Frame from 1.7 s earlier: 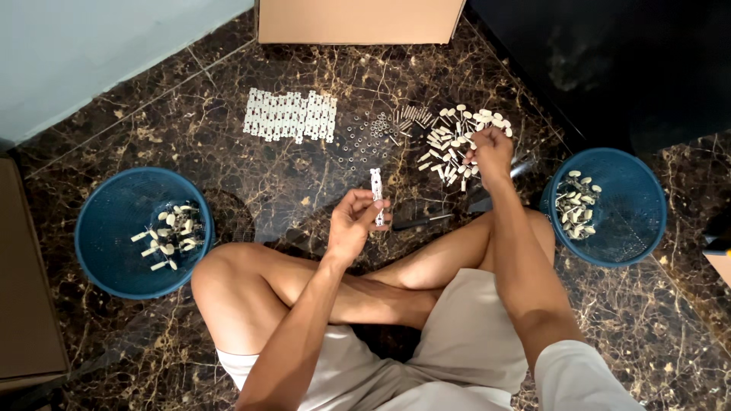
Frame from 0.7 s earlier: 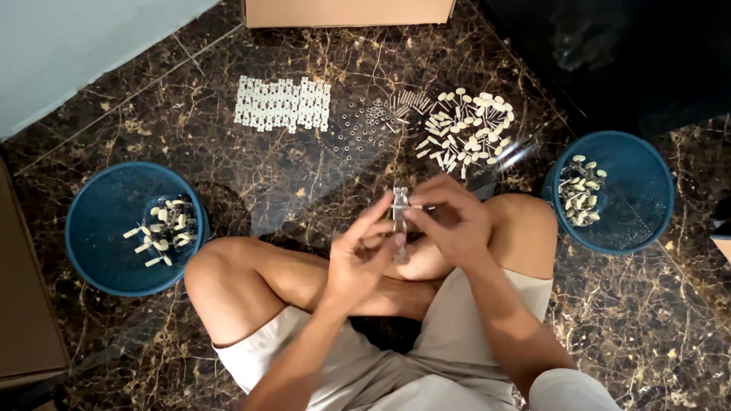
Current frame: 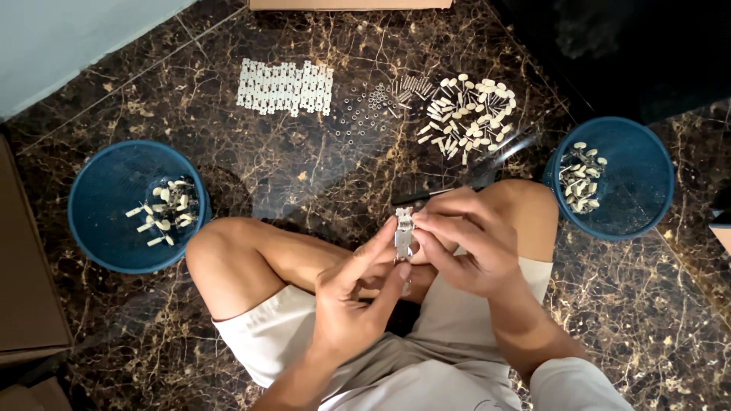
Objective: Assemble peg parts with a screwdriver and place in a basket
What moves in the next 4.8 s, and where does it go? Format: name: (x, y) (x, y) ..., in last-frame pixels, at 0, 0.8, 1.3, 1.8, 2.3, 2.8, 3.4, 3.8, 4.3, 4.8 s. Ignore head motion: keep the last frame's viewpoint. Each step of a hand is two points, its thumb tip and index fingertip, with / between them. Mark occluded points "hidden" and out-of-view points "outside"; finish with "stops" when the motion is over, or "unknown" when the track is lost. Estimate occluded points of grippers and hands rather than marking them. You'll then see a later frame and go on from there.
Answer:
perforated metal tuner plate: (404, 248) (411, 261) (412, 257) (412, 280) (406, 284) (404, 288) (399, 278) (401, 281) (402, 276) (402, 268)
tuning key with cream knob: (413, 227) (429, 242) (427, 236) (432, 252) (426, 254) (420, 254) (421, 252) (422, 254) (424, 253) (421, 246)
left hand: (405, 270)/(391, 220) (409, 283)/(402, 236) (413, 281)/(402, 231) (408, 265)/(402, 225) (407, 264)/(403, 230) (409, 265)/(404, 230) (401, 261)/(394, 225) (394, 261)/(396, 227) (398, 260)/(396, 227) (398, 253)/(391, 222)
right hand: (418, 231)/(418, 218) (422, 246)/(419, 211) (424, 242)/(422, 208) (421, 258)/(420, 222) (421, 261)/(421, 222) (416, 253)/(421, 233) (429, 262)/(431, 238) (430, 253)/(434, 240) (424, 252)/(426, 238) (419, 257)/(432, 229)

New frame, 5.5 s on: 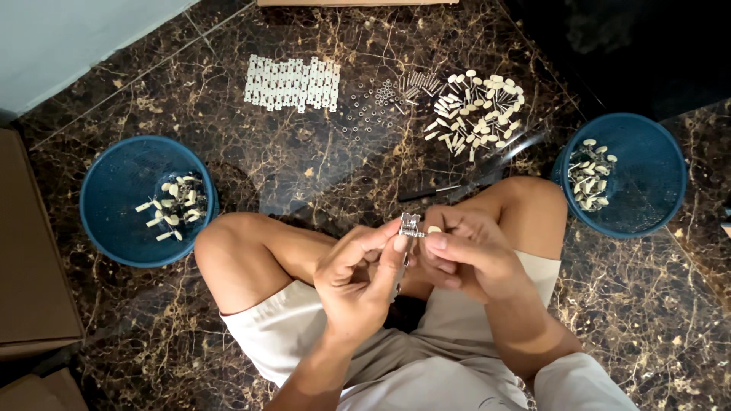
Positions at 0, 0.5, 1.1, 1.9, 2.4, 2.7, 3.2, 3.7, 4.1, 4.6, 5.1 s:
perforated metal tuner plate: (404, 258) (404, 256) (404, 254) (409, 253) (409, 252) (425, 241) (370, 197) (356, 230) (358, 231) (354, 236) (348, 190)
tuning key with cream knob: (423, 234) (423, 232) (423, 229) (427, 224) (426, 224) (423, 219) (330, 210) (359, 206) (366, 210) (365, 216) (353, 170)
left hand: (401, 242)/(397, 221) (402, 241)/(398, 221) (402, 241)/(396, 220) (405, 236)/(403, 217) (405, 237)/(401, 218) (415, 245)/(405, 234) (350, 219)/(342, 229) (345, 213)/(347, 212) (350, 217)/(352, 217) (349, 221)/(352, 219) (344, 175)/(348, 176)
right hand: (429, 242)/(444, 255) (423, 242)/(428, 254) (424, 238)/(429, 249) (429, 230)/(436, 240) (427, 229)/(437, 242) (425, 224)/(438, 232) (470, 181)/(453, 189) (494, 142)/(487, 147) (400, 138)/(398, 131) (390, 132)/(390, 124) (390, 152)/(393, 147)

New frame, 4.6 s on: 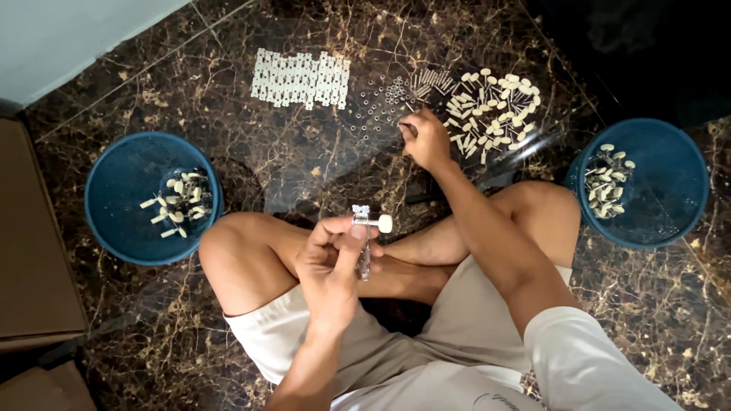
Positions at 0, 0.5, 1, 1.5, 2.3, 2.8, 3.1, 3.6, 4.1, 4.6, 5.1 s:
perforated metal tuner plate: (363, 242) (356, 191) (358, 191) (359, 190) (361, 192) (375, 217) (401, 245) (384, 233) (384, 233) (381, 246) (421, 264)
tuning key with cream knob: (375, 223) (363, 171) (364, 169) (367, 169) (369, 171) (385, 191) (414, 216) (391, 204) (393, 210) (388, 214) (426, 230)
small metal gear: hidden hidden hidden hidden hidden (420, 147) (463, 184) (422, 171) (407, 156) hidden hidden
white roller post: hidden hidden hidden hidden hidden hidden hidden hidden hidden (435, 128) (420, 241)
left hand: (358, 227)/(362, 224) (353, 175)/(357, 176) (355, 173)/(357, 173) (358, 174)/(360, 174) (359, 175)/(361, 175) (372, 198)/(374, 195) (392, 233)/(395, 220) (376, 222)/(379, 209) (375, 223)/(379, 213) (373, 230)/(369, 216) (407, 252)/(404, 238)
right hand: (400, 130)/(400, 122) (399, 151)/(403, 145) (400, 159)/(403, 150) (399, 156)/(401, 151) (403, 154)/(404, 146) (418, 152)/(425, 140) (464, 186)/(461, 182) (420, 171)/(424, 163) (412, 160)/(415, 158) (437, 135)/(438, 131) (436, 224)/(435, 210)

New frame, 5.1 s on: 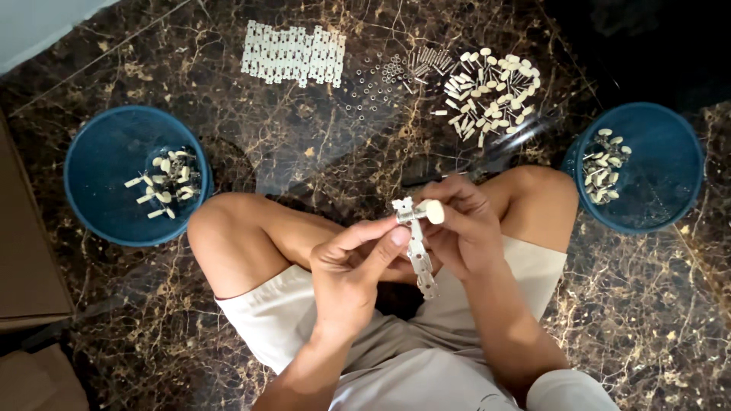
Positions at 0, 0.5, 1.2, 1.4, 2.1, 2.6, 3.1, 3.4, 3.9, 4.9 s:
perforated metal tuner plate: (417, 248) (424, 260) (416, 246) (418, 241) (385, 249) (381, 254) (385, 260) (387, 260) (390, 265) (412, 278)
tuning key with cream knob: (423, 213) (435, 232) (430, 223) (430, 218) (393, 221) (386, 222) (395, 232) (396, 231) (401, 236) (423, 241)
small metal gear: hidden hidden hidden hidden hidden (408, 148) (407, 156) (438, 217) (445, 232) (446, 231)
left hand: (403, 235)/(400, 222) (411, 250)/(405, 232) (409, 241)/(402, 224) (410, 233)/(401, 212) (378, 233)/(373, 219) (373, 234)/(368, 220) (378, 244)/(371, 228) (376, 244)/(371, 228) (382, 250)/(376, 234) (395, 257)/(393, 242)
right hand: (432, 208)/(431, 194) (422, 223)/(420, 214) (422, 232)/(411, 208) (420, 226)/(411, 203) (411, 225)/(409, 206) (406, 155)/(409, 146) (409, 162)/(410, 152) (438, 219)/(429, 200) (433, 237)/(440, 219) (433, 241)/(455, 229)

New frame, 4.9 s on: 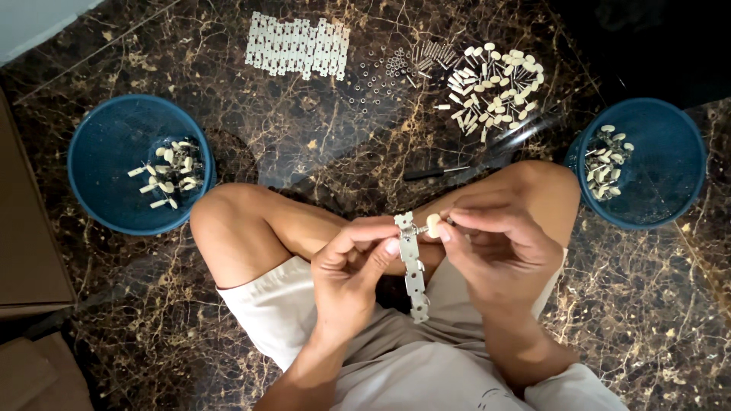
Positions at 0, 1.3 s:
perforated metal tuner plate: (412, 266) (407, 252)
small metal gear: (447, 218) (409, 225)
left hand: (395, 245)/(393, 230) (416, 272)/(390, 233)
right hand: (433, 228)/(455, 216) (421, 257)/(438, 246)

